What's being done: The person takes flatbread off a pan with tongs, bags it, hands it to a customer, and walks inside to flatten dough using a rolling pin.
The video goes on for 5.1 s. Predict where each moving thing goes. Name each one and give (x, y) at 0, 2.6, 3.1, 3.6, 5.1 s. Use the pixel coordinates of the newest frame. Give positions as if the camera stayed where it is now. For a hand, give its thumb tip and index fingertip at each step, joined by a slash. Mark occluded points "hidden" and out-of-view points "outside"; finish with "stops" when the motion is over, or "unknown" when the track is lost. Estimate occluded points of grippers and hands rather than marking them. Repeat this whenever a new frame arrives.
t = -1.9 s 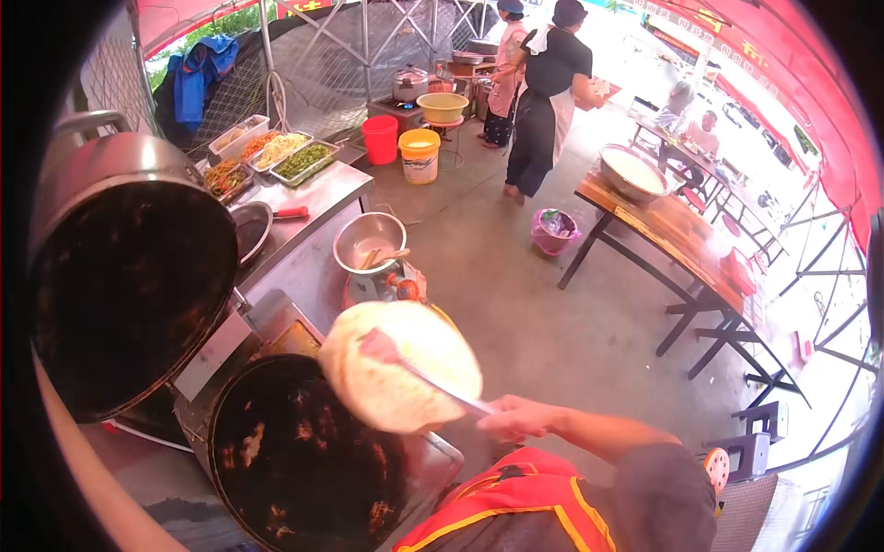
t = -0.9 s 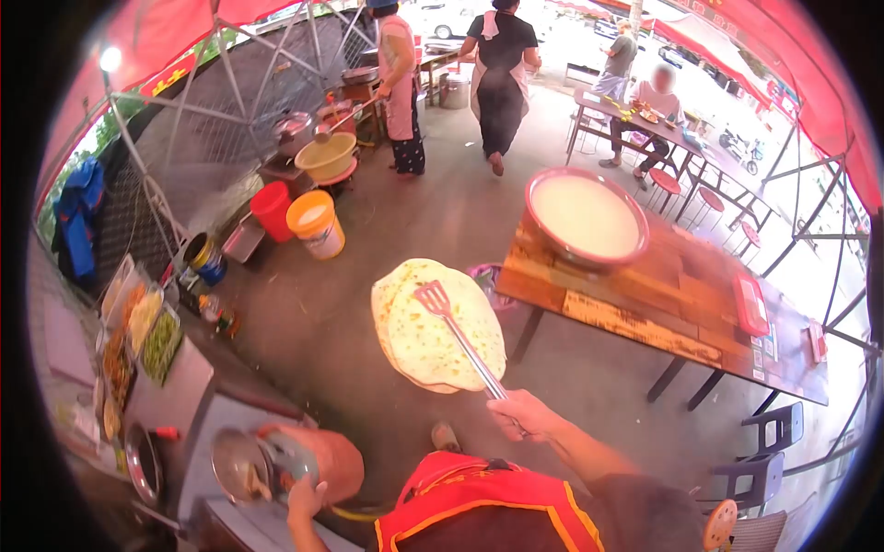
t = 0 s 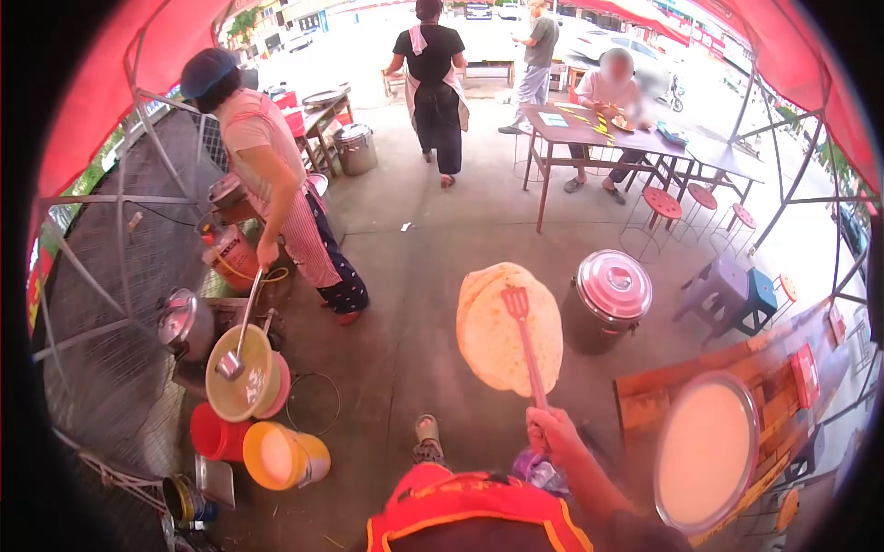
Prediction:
stack of round flatbreads: (510, 330) hidden hidden (473, 54) (483, 54)
slotted metal tongs: (530, 353) hidden hidden (472, 47) (479, 48)

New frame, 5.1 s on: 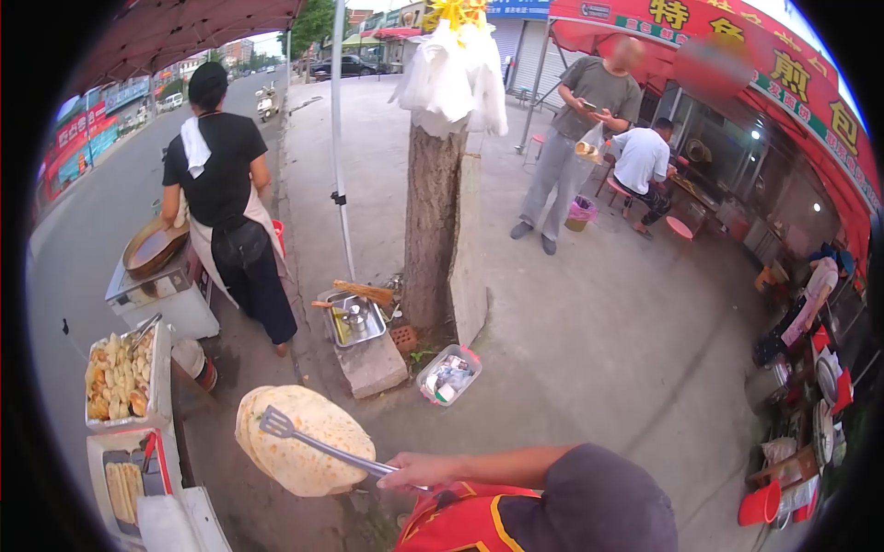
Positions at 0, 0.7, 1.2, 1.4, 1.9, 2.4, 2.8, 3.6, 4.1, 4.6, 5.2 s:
stack of round flatbreads: (304, 440) (184, 404) (132, 376) (131, 369) (126, 380) (136, 485) stops
slotted metal tongs: (331, 450) (190, 409) (129, 365) (128, 356) (123, 372) (124, 467) (132, 432) (132, 423) hidden hidden hidden
red-handled tongs: (156, 458) (156, 458) (152, 448) (153, 453) (142, 440) stops
white cloth cover: (166, 526) (166, 526) (166, 526) (166, 526) (166, 526) outside outside outside stops
left hand: (358, 537)/(361, 538) (255, 549)/(256, 547) (148, 447)/(155, 451) (149, 452)/(155, 455) (141, 435)/(150, 444) (165, 508)/(164, 512) (157, 499)/(154, 501) (148, 484)/(143, 482) (167, 429)/(163, 421) (257, 322)/(257, 316) (447, 90)/(449, 96)
right hand: (381, 492)/(399, 490) (229, 434)/(242, 438) (150, 382)/(158, 382) (147, 373)/(155, 374) (141, 389)/(148, 389) (136, 469)/(142, 469) (138, 423)/(147, 419) (147, 420)/(140, 409) (266, 290)/(278, 281) (496, 128)/(524, 117) (426, 98)/(434, 94)

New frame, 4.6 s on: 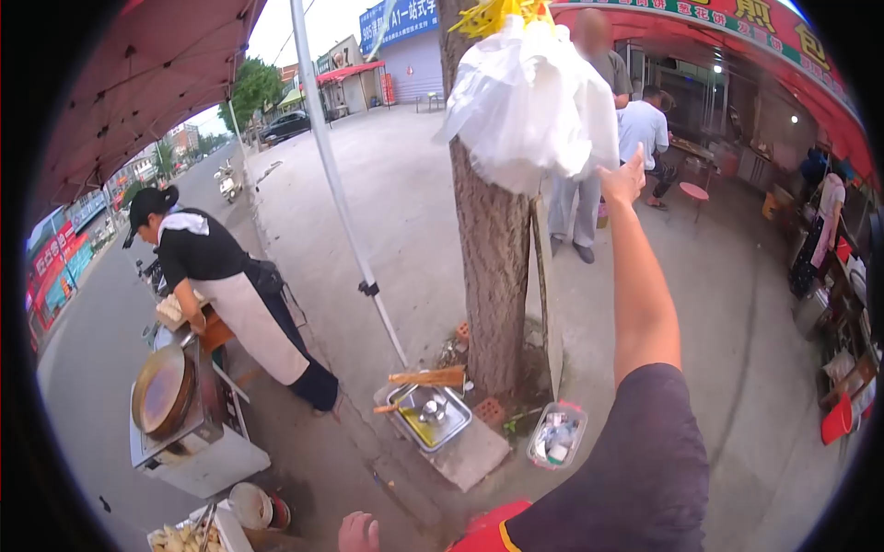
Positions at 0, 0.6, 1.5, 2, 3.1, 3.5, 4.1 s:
clear plastic bag: hidden (572, 107) (556, 130) (418, 447) (375, 550) (372, 530) (346, 505)
left hand: (374, 524)/(368, 515) (566, 127)/(559, 135) (520, 130)/(522, 136) (394, 397)/(395, 400) (340, 543)/(333, 536) (345, 525)/(335, 515) (334, 520)/(313, 516)
right hand: (601, 167)/(635, 148) (558, 149)/(567, 139) (615, 120)/(610, 123) (428, 443)/(413, 425) (376, 530)/(378, 525) (388, 518)/(387, 516) (370, 521)/(370, 516)

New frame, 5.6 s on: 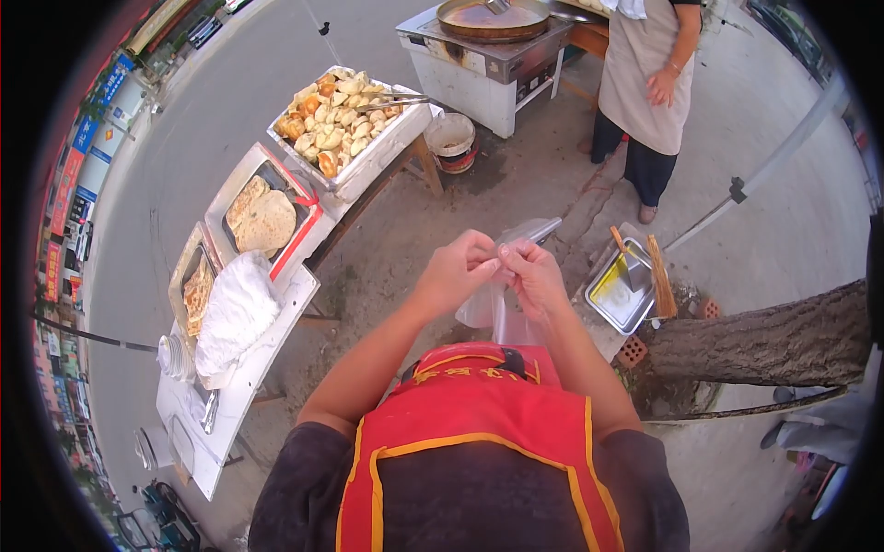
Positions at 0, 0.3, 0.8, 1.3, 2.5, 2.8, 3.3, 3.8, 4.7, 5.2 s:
stack of round flatbreads: (265, 222) (265, 222) (265, 222) (265, 222) (265, 222) (265, 222) (268, 230) (277, 229) (223, 226) (215, 252)
clear plastic bag: (506, 283) (507, 280) (502, 265) (487, 247) (266, 229) (236, 217) (256, 216) (263, 225) (219, 215) (197, 239)
left hand: (492, 255)/(493, 258) (483, 255)/(484, 254) (485, 246)/(486, 243) (404, 244)/(408, 244) (244, 239)/(246, 234) (185, 229)/(193, 208) (255, 223)/(261, 229) (268, 229)/(277, 229) (203, 241)/(207, 222) (184, 262)/(182, 257)
right hand: (502, 252)/(500, 249) (500, 252)/(500, 245) (499, 235)/(500, 238) (555, 241)/(557, 242) (278, 188)/(273, 202) (292, 181)/(281, 191) (259, 219)/(247, 208) (254, 219)/(249, 218) (214, 222)/(210, 215) (195, 175)/(194, 183)

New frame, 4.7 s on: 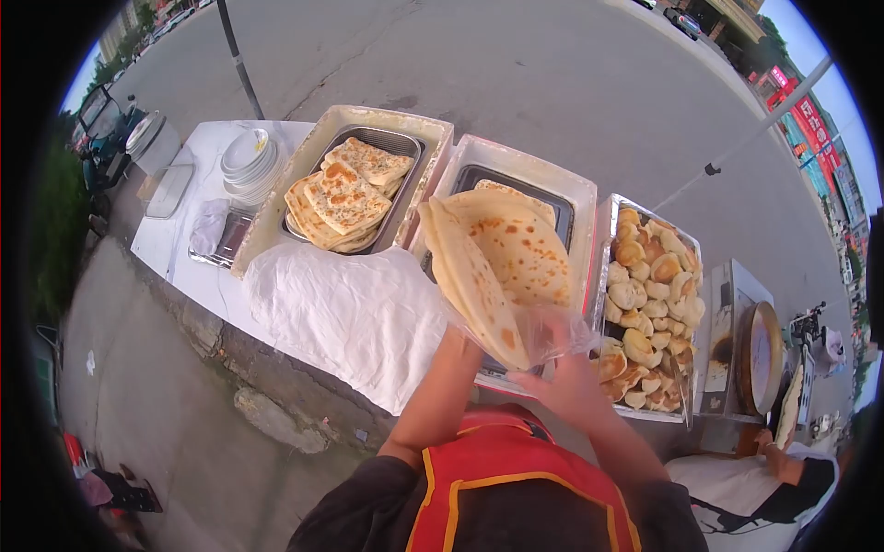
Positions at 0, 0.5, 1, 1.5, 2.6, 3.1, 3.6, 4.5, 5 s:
stack of round flatbreads: (495, 273) (448, 299) (503, 329) (560, 310) hidden hidden hidden hidden hidden
clear plastic bag: (532, 328) (472, 308) (492, 328) (624, 317) hidden hidden hidden hidden hidden
left hand: (459, 267)/(491, 241) (408, 294)/(411, 247) (402, 283)/(408, 286) (676, 351)/(690, 340) (620, 455)/(627, 442) outside outside unknown
right hand: (525, 355)/(534, 329) (601, 237)/(579, 229) (540, 258)/(516, 267) (701, 301)/(681, 312) unknown

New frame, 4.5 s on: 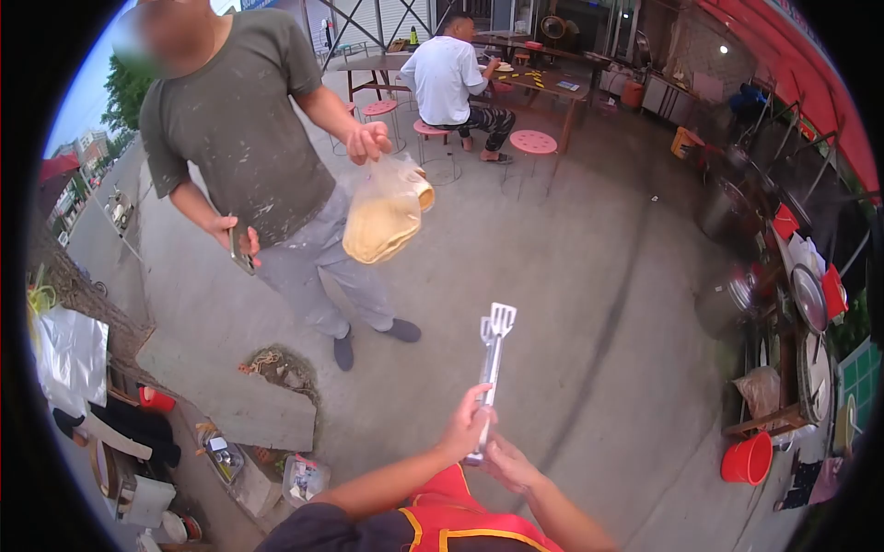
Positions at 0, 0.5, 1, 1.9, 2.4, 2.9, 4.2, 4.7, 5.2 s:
slotted metal tongs: (489, 375) (639, 318) (690, 292) (672, 154) (662, 119) hidden hidden (650, 70) hidden
left hand: (486, 414)/(491, 391) (619, 291)/(623, 289) (526, 257)/(518, 259) unknown
right hand: (484, 445)/(475, 436) (647, 400)/(648, 406) (681, 297)/(679, 305) unknown

